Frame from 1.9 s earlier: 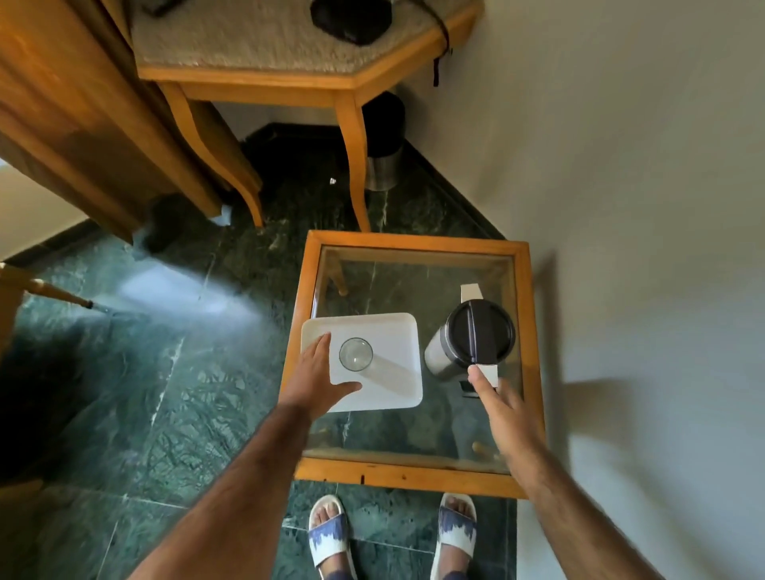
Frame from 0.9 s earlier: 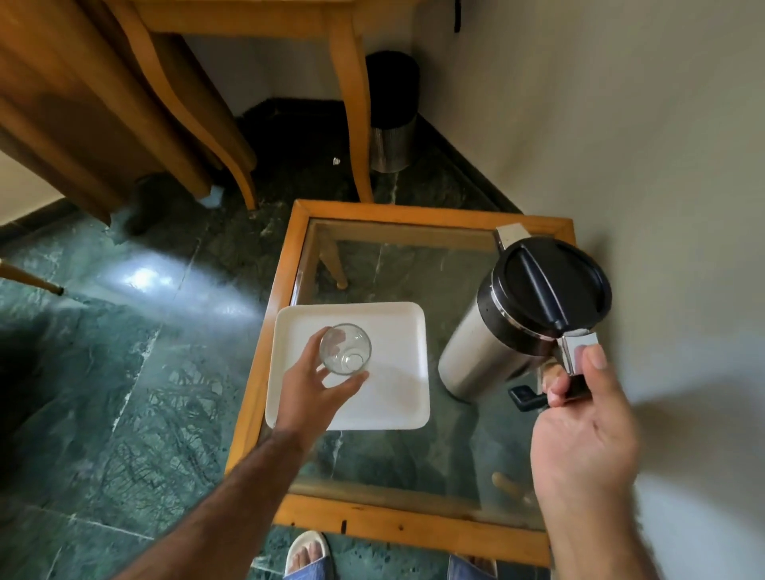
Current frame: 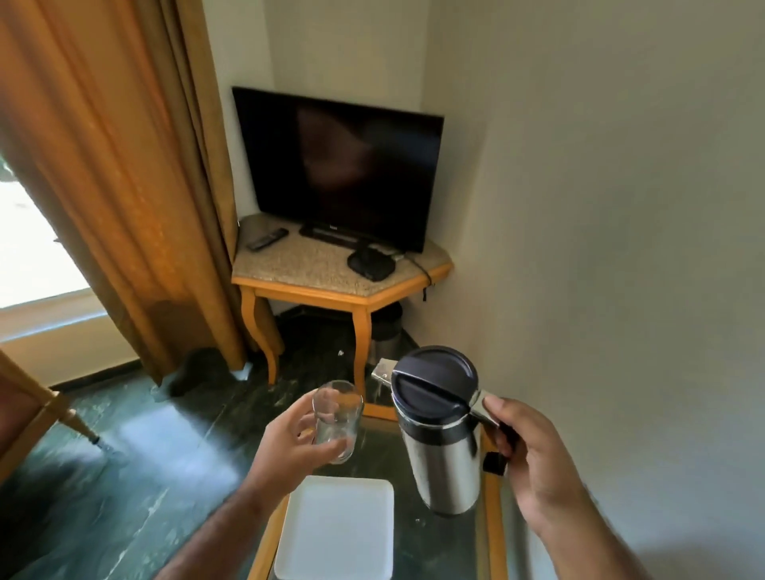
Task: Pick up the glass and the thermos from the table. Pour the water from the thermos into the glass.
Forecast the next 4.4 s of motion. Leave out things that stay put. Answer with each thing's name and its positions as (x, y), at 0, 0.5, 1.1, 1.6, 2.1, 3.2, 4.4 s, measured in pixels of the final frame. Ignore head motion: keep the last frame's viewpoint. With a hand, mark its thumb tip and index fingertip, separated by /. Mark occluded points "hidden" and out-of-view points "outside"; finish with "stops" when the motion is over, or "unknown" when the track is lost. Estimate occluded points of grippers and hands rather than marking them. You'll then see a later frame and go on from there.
clear drinking glass: (337, 420) (306, 400) (247, 411) (216, 413) (217, 405) (225, 389) (208, 406)
steel thermos with black lid: (439, 431) (447, 418) (430, 397) (436, 369) (439, 329) (420, 302) (411, 292)
left hand: (352, 448)/(339, 398) (334, 416)/(316, 355) (297, 427)/(277, 350) (281, 421)/(255, 345) (280, 412)/(250, 343) (280, 398)/(258, 328) (268, 414)/(246, 346)
right hand: (493, 406)/(508, 435) (498, 314)/(535, 365) (375, 188)/(447, 236) (296, 198)/(361, 222) (253, 161)/(309, 186) (210, 143)/(276, 184) (185, 147)/(250, 165)

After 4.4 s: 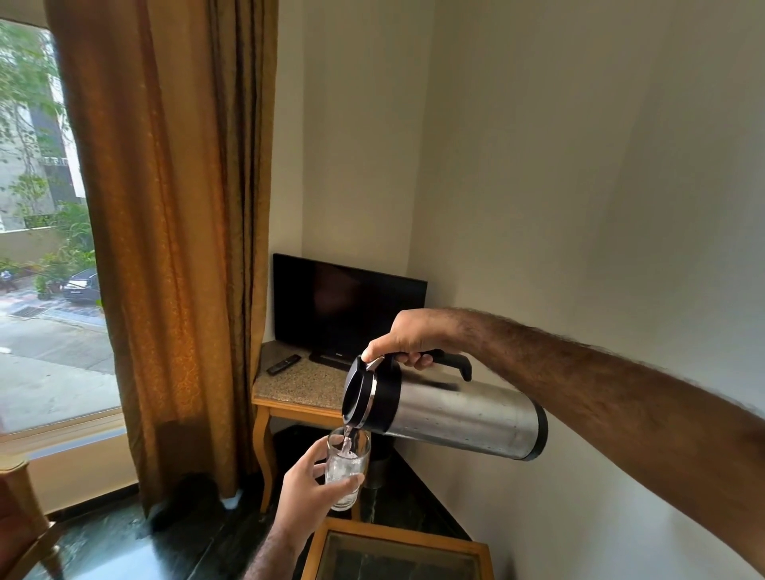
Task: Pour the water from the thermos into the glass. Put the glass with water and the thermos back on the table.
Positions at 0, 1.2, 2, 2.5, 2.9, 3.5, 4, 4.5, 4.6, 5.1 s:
clear drinking glass: (347, 469) (343, 469) (343, 471) (342, 472) (342, 466) (346, 460) (355, 481) (355, 547) (355, 560) outside
steel thermos with black lid: (445, 409) (440, 413) (438, 415) (435, 420) (431, 436) (421, 462) (430, 468) (444, 516) (446, 526) (452, 574)
left hand: (362, 482)/(347, 442) (362, 480)/(345, 437) (362, 483)/(342, 440) (360, 484)/(338, 441) (361, 479)/(341, 434) (364, 475)/(341, 438) (372, 499)/(351, 465) (369, 572)/(354, 535) outside/(356, 547) outside
right hand: (363, 355)/(395, 367) (357, 355)/(397, 363) (355, 359)/(394, 369) (360, 360)/(397, 370) (374, 364)/(414, 372) (437, 386)/(438, 406) (459, 444)/(447, 461) (477, 530)/(466, 523) (479, 546)/(468, 540) outside

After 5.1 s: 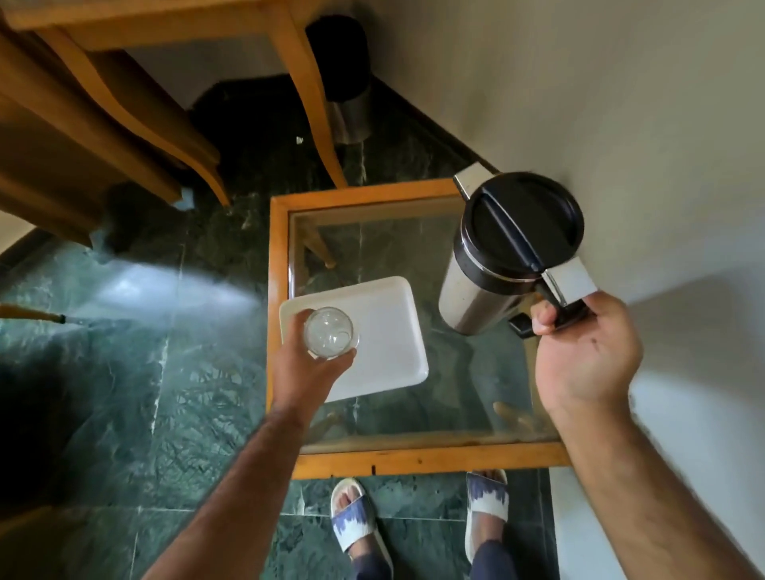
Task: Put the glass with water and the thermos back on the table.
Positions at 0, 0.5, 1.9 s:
steel thermos with black lid: (503, 255) (496, 274) (490, 305)
right hand: (578, 293)/(562, 296) (559, 314)/(545, 320) (548, 351)/(529, 361)

